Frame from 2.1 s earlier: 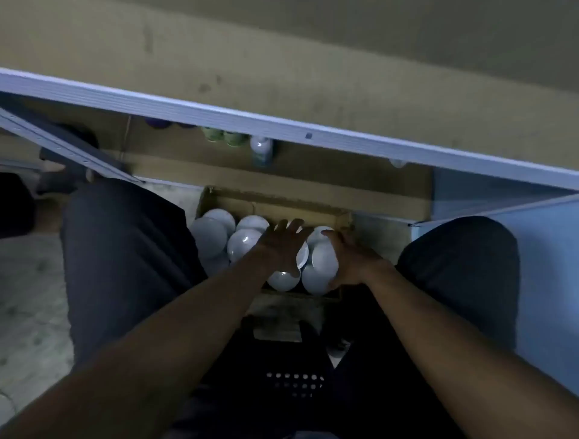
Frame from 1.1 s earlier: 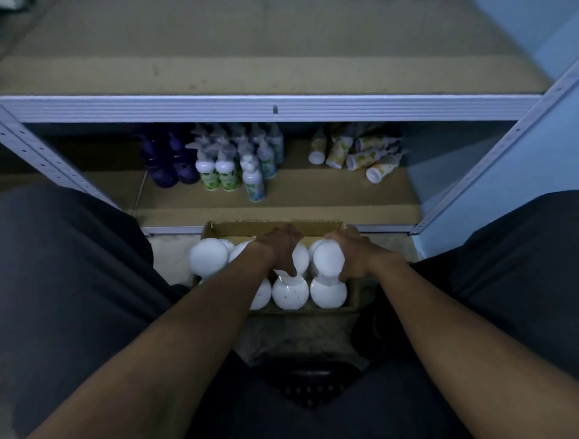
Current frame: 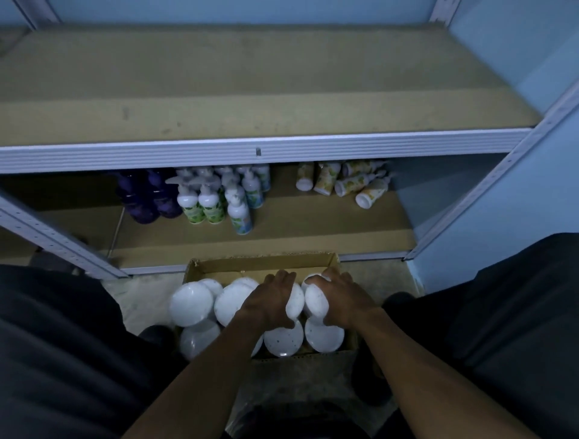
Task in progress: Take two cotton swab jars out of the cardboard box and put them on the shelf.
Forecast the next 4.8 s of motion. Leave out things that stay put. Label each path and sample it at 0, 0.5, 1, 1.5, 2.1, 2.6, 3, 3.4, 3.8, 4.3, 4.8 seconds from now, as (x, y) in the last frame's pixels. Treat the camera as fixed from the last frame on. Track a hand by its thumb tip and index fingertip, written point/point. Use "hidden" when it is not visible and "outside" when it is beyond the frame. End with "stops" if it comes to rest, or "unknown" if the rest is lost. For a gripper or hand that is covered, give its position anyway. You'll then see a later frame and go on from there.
white cotton swab jar: (291, 301) (297, 272) (321, 195) (358, 55) (365, 81) (365, 82) (365, 84) (373, 72) (378, 54) (385, 35) (390, 23)
white cotton swab jar: (318, 300) (331, 267) (383, 189) (437, 58) (425, 93) (423, 96) (421, 98) (425, 82) (427, 62) (430, 43) (433, 31)
left hand: (295, 323)/(293, 270) (303, 295)/(305, 250) (346, 208)/(350, 158) (409, 40)/outside (407, 72)/(396, 33) (404, 82)/(398, 37) (391, 81)/(395, 40) (399, 67)/(399, 32) (405, 47)/(402, 16) (410, 26)/outside (413, 17)/outside
right hand: (319, 319)/(307, 281) (330, 290)/(323, 241) (387, 199)/(372, 141) (446, 33)/outside (428, 72)/(430, 28) (426, 89)/(428, 37) (433, 92)/(424, 42) (436, 73)/(428, 29) (437, 55)/(432, 14) (438, 33)/outside (436, 23)/outside

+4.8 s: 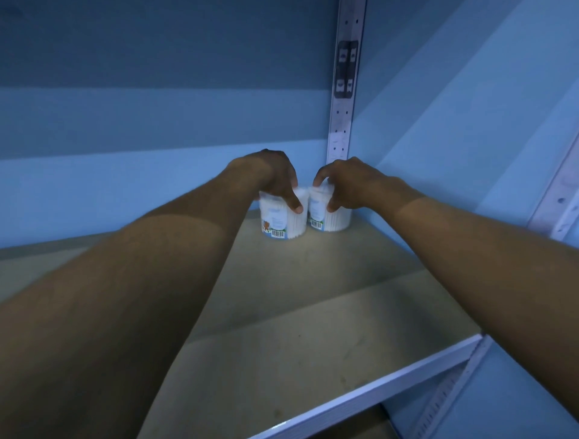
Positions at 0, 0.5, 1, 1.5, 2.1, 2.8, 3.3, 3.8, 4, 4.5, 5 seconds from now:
white cotton swab jar: (283, 214) (285, 202) (279, 197) (284, 196) (287, 189) stops
white cotton swab jar: (329, 208) (327, 197) (320, 194) (326, 192) stops
left hand: (302, 212)/(293, 188) (303, 198)/(294, 175) (298, 193)/(291, 173) (304, 194)/(293, 164) (278, 218)/(264, 172) outside/(122, 324) outside outside outside outside outside
right hand: (328, 210)/(316, 184) (327, 200)/(315, 174) (320, 196)/(309, 171) (320, 201)/(313, 162) (309, 213)/(306, 160) outside/(195, 310) outside outside outside outside outside

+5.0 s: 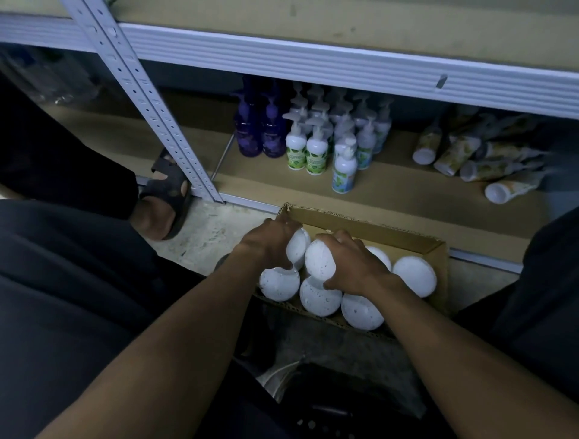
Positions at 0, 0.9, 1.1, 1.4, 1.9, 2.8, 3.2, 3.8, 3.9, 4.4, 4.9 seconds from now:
white cotton swab jar: (291, 248) (342, 100) (420, 14) outside outside outside outside outside outside outside outside
white cotton swab jar: (321, 261) (448, 122) outside outside outside outside outside outside outside outside outside
left hand: (289, 269)/(298, 224) (373, 115)/(385, 39) (473, 24)/outside outside outside outside outside outside outside outside outside
right hand: (324, 284)/(319, 236) (454, 137)/(429, 42) outside outside outside outside outside outside outside outside outside

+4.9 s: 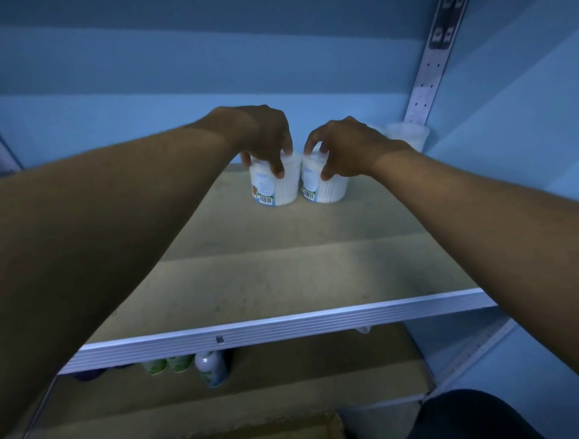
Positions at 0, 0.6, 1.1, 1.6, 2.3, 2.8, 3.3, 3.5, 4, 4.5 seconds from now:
white cotton swab jar: (275, 179) (279, 160) (281, 152) stops
white cotton swab jar: (324, 178) (322, 158) (321, 150) stops
left hand: (282, 176)/(287, 155) (286, 157)/(290, 142) (287, 151)/(292, 137) (291, 149)/(291, 121) (280, 190)/(280, 149) (292, 356)/(302, 283) outside/(287, 397) outside/(273, 408) outside outside
right hand: (323, 177)/(307, 152) (320, 158)/(307, 134) (322, 149)/(309, 128) (320, 156)/(308, 123) (328, 202)/(311, 157) (352, 365)/(319, 285) outside/(311, 387) outside/(306, 406) outside outside

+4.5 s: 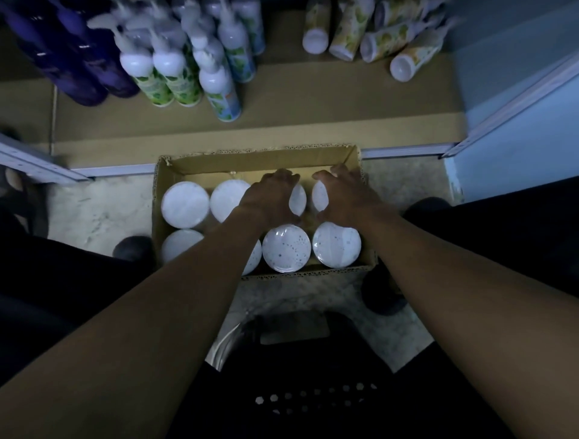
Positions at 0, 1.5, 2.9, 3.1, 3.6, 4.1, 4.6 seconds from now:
white cotton swab jar: (288, 199) (274, 153) hidden hidden hidden hidden hidden
white cotton swab jar: (328, 196) (371, 141) hidden hidden hidden hidden hidden
left hand: (301, 221)/(297, 172) (319, 152)/(299, 76) unknown
right hand: (316, 217)/(317, 173) (327, 123)/(355, 84) unknown

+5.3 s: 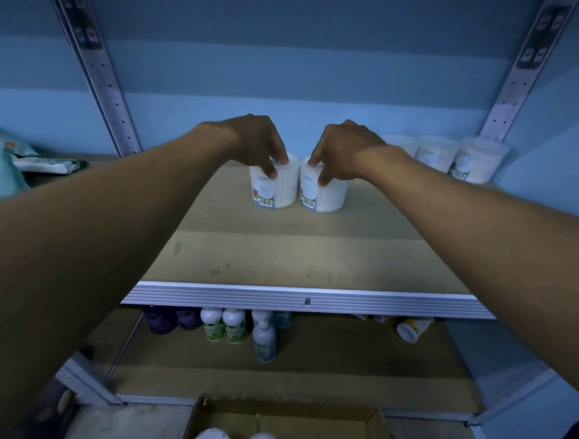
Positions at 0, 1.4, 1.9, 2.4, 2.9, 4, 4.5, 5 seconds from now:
white cotton swab jar: (274, 182) (277, 154) (278, 153) (278, 153) (278, 153) (278, 153) hidden hidden
white cotton swab jar: (323, 186) (316, 155) (317, 154) (317, 154) (317, 154) (317, 154) hidden hidden
left hand: (274, 174)/(283, 160) (281, 147)/(286, 136) (286, 152)/(287, 130) (288, 185)/(290, 158) (308, 263)/(316, 216) outside/(327, 389) outside outside
right hand: (321, 182)/(312, 160) (311, 153)/(308, 135) (308, 152)/(307, 127) (318, 178)/(318, 150) (340, 259)/(338, 216) outside/(362, 390) outside outside

